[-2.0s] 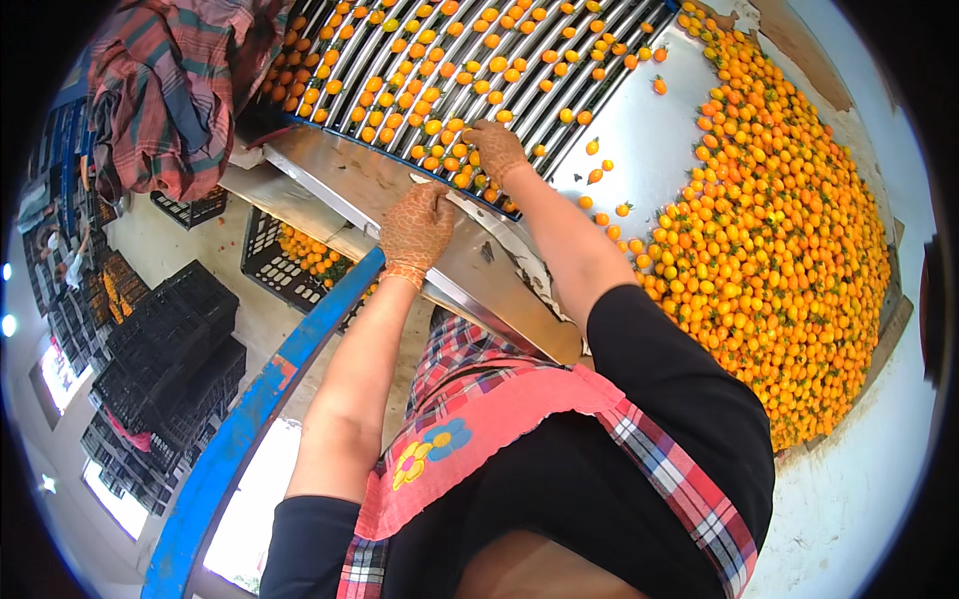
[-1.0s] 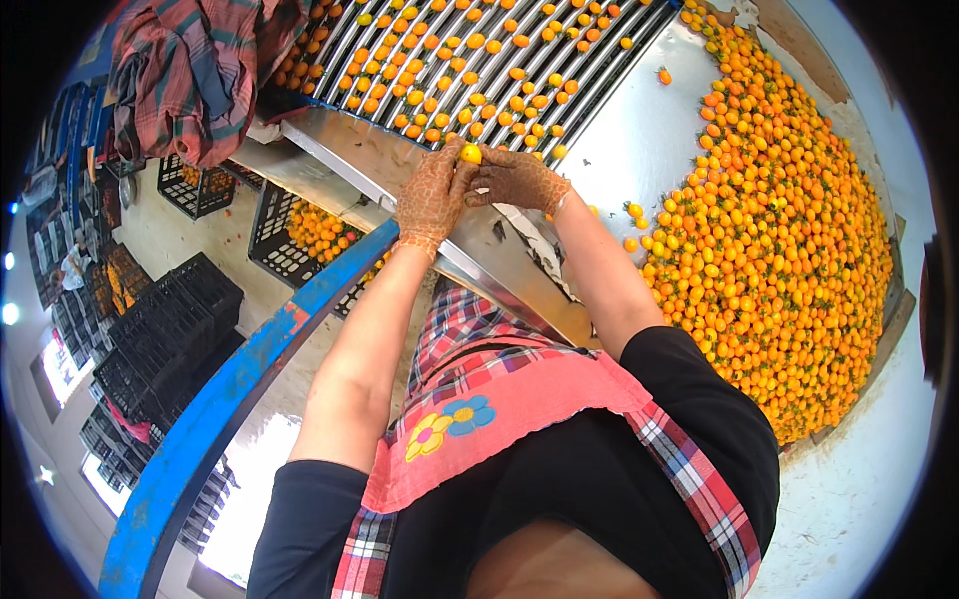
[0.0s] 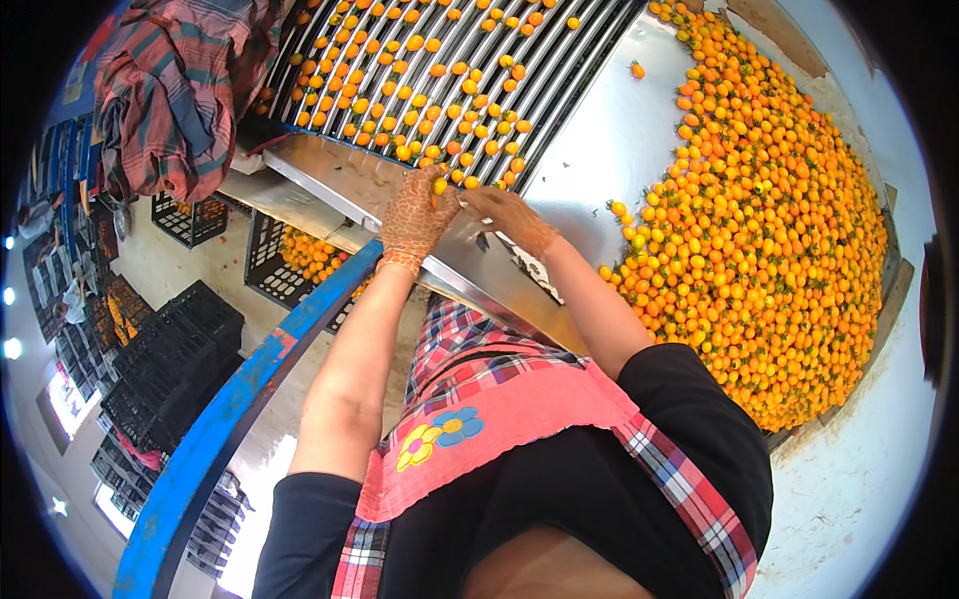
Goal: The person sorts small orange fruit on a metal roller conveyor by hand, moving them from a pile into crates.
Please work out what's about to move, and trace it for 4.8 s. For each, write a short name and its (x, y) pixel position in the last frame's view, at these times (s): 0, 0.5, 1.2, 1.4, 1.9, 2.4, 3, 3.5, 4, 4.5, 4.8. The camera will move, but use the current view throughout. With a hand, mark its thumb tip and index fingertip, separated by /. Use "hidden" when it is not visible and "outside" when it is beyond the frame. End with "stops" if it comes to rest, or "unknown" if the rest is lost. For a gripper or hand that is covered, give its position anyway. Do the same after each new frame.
small yellow-orange fruit: hidden hidden hidden hidden hidden hidden hidden hidden hidden (452, 92) (452, 178)
left hand: (452, 192)/(439, 168) (446, 197)/(440, 178) (441, 196)/(435, 184) (439, 198)/(434, 186) (438, 189)/(434, 180) (438, 193)/(434, 183) (438, 198)/(433, 190) (437, 194)/(434, 187) (438, 197)/(434, 188) (439, 200)/(433, 189) (458, 194)/(443, 165)
right hand: (473, 203)/(466, 197) (581, 251)/(564, 232) (572, 105)/(576, 82) (572, 148)/(587, 130) (506, 199)/(542, 170) (646, 155)/(682, 155) (483, 183)/(474, 176) (534, 118)/(546, 101) (590, 128)/(608, 118) (456, 97)/(456, 90) (458, 177)/(451, 170)

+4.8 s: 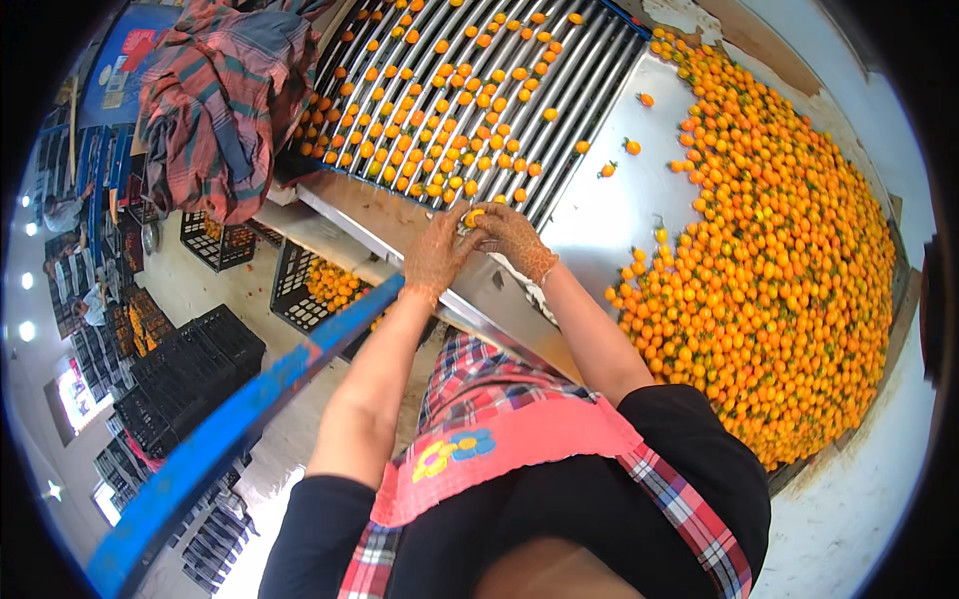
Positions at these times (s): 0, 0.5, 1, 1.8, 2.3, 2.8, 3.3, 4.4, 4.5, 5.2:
small yellow-orange fruit: (474, 219) (358, 307) hidden hidden hidden hidden hidden hidden hidden hidden
small yellow-green fruit: hidden hidden hidden hidden hidden hidden hidden (539, 209) (538, 207) (512, 205)
left hand: (479, 234)/(466, 206) (372, 314)/(345, 295) (450, 229)/(446, 214) (455, 232)/(452, 227) (456, 231)/(451, 226) (455, 232)/(452, 227) (458, 240)/(455, 234) (453, 225)/(450, 222) stops
right hand: (479, 218)/(473, 212) (615, 325)/(649, 289) (594, 277)/(631, 276) (645, 190)/(675, 187) (620, 260)/(644, 216) (581, 197)/(589, 188) (520, 121)/(514, 102) (538, 221)/(537, 190) (537, 220)/(536, 189) (510, 211)/(504, 195)

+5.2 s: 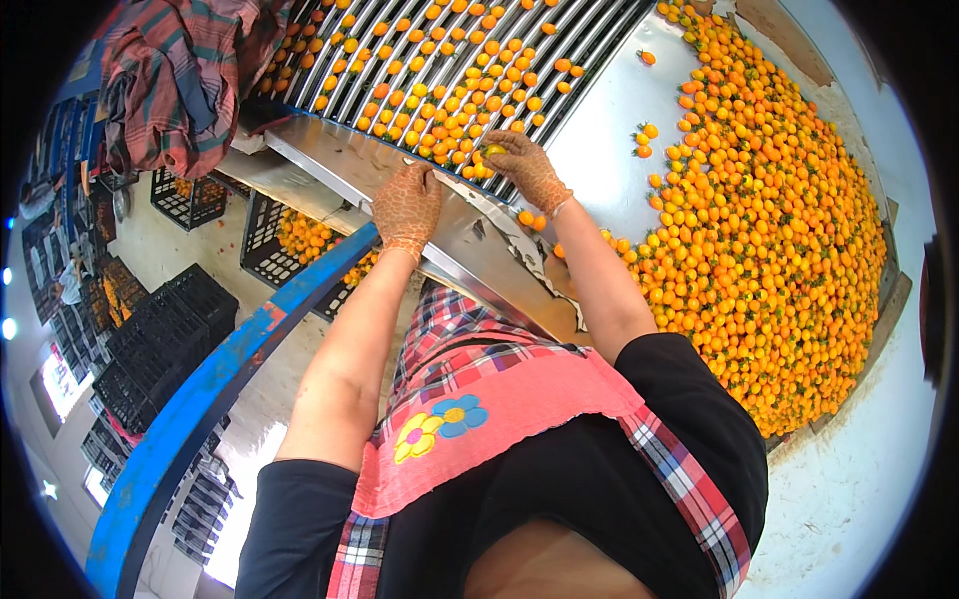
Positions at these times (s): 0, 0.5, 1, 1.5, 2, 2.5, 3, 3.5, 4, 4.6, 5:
small yellow-green fruit: (493, 151) (441, 175) (427, 179) hidden hidden hidden hidden hidden hidden hidden hidden
small orange fruit: hidden hidden hidden hidden hidden hidden (421, 92) (435, 176) (429, 179) stops
left hand: (432, 174)/(427, 170) (455, 181)/(438, 160) (439, 182)/(424, 167) (431, 191)/(428, 180) (431, 192)/(430, 181) (436, 197)/(435, 186) (448, 188)/(430, 169) (449, 178)/(433, 164) (439, 172)/(427, 169) stops
right hand: (491, 157)/(485, 140) (453, 175)/(440, 150) (438, 143)/(435, 124) (470, 119)/(468, 87) (568, 260)/(611, 226) (441, 15)/(439, 2) (423, 89)/(427, 92) (458, 179)/(455, 176) (572, 244)/(626, 251) (643, 183)/(690, 186) (569, 145)/(579, 114)

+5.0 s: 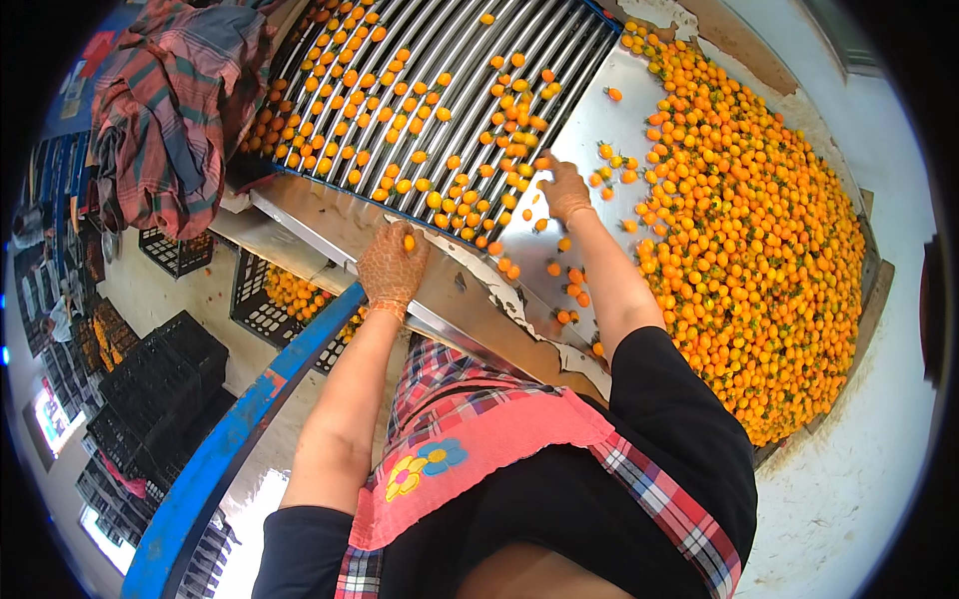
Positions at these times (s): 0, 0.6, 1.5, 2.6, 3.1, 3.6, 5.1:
right hand: (541, 189)/(549, 156) (567, 206)/(572, 176) (525, 202)/(514, 174) (448, 156)/(439, 150) (445, 185)/(444, 179) (411, 206)/(402, 194) (583, 218)/(623, 197)

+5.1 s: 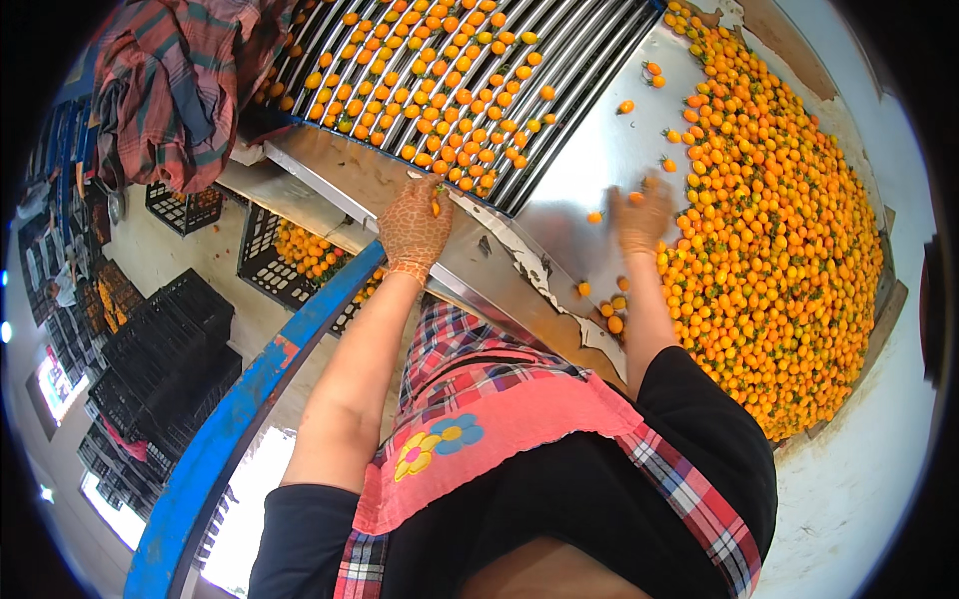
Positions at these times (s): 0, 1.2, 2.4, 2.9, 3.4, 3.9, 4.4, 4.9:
small yellow fruit with green stem: hidden hidden hidden hidden hidden hidden (540, 41) (558, 106)
right hand: (617, 193)/(660, 178) (519, 219)/(554, 193) (548, 178)/(555, 146) (475, 196)/(459, 183) (528, 134)/(522, 104) (572, 48)/(579, 41) (545, 37)/(540, 34) (567, 101)/(552, 90)

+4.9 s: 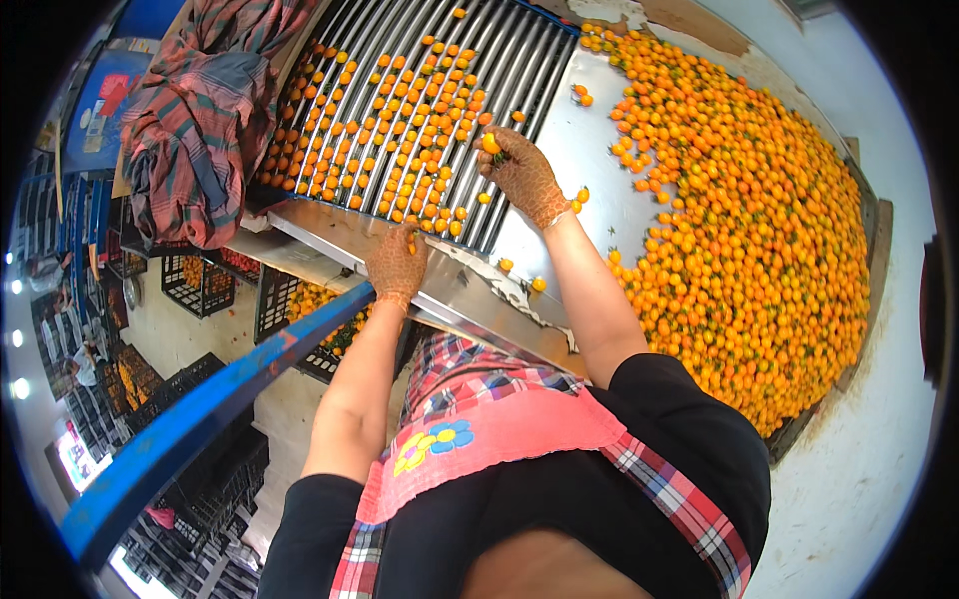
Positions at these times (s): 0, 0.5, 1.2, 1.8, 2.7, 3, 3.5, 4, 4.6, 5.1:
small orange fruit: (412, 247) (417, 293) hidden hidden hidden hidden hidden hidden hidden hidden
left hand: (420, 238)/(413, 228) (432, 293)/(433, 282) (430, 298)/(426, 287) (426, 246)/(425, 242) (416, 235)/(396, 212) (412, 243)/(399, 228) (411, 246)/(404, 233) (418, 234)/(413, 219) (411, 232)/(405, 226) (414, 232)/(410, 227)
right hand: (495, 137)/(483, 132) (498, 208)/(511, 171) (557, 265)/(596, 251) (395, 221)/(389, 218) (391, 207)/(383, 200) (392, 208)/(386, 213) (335, 169)/(334, 163) (435, 233)/(435, 229) (583, 279)/(636, 282) (546, 245)/(545, 226)

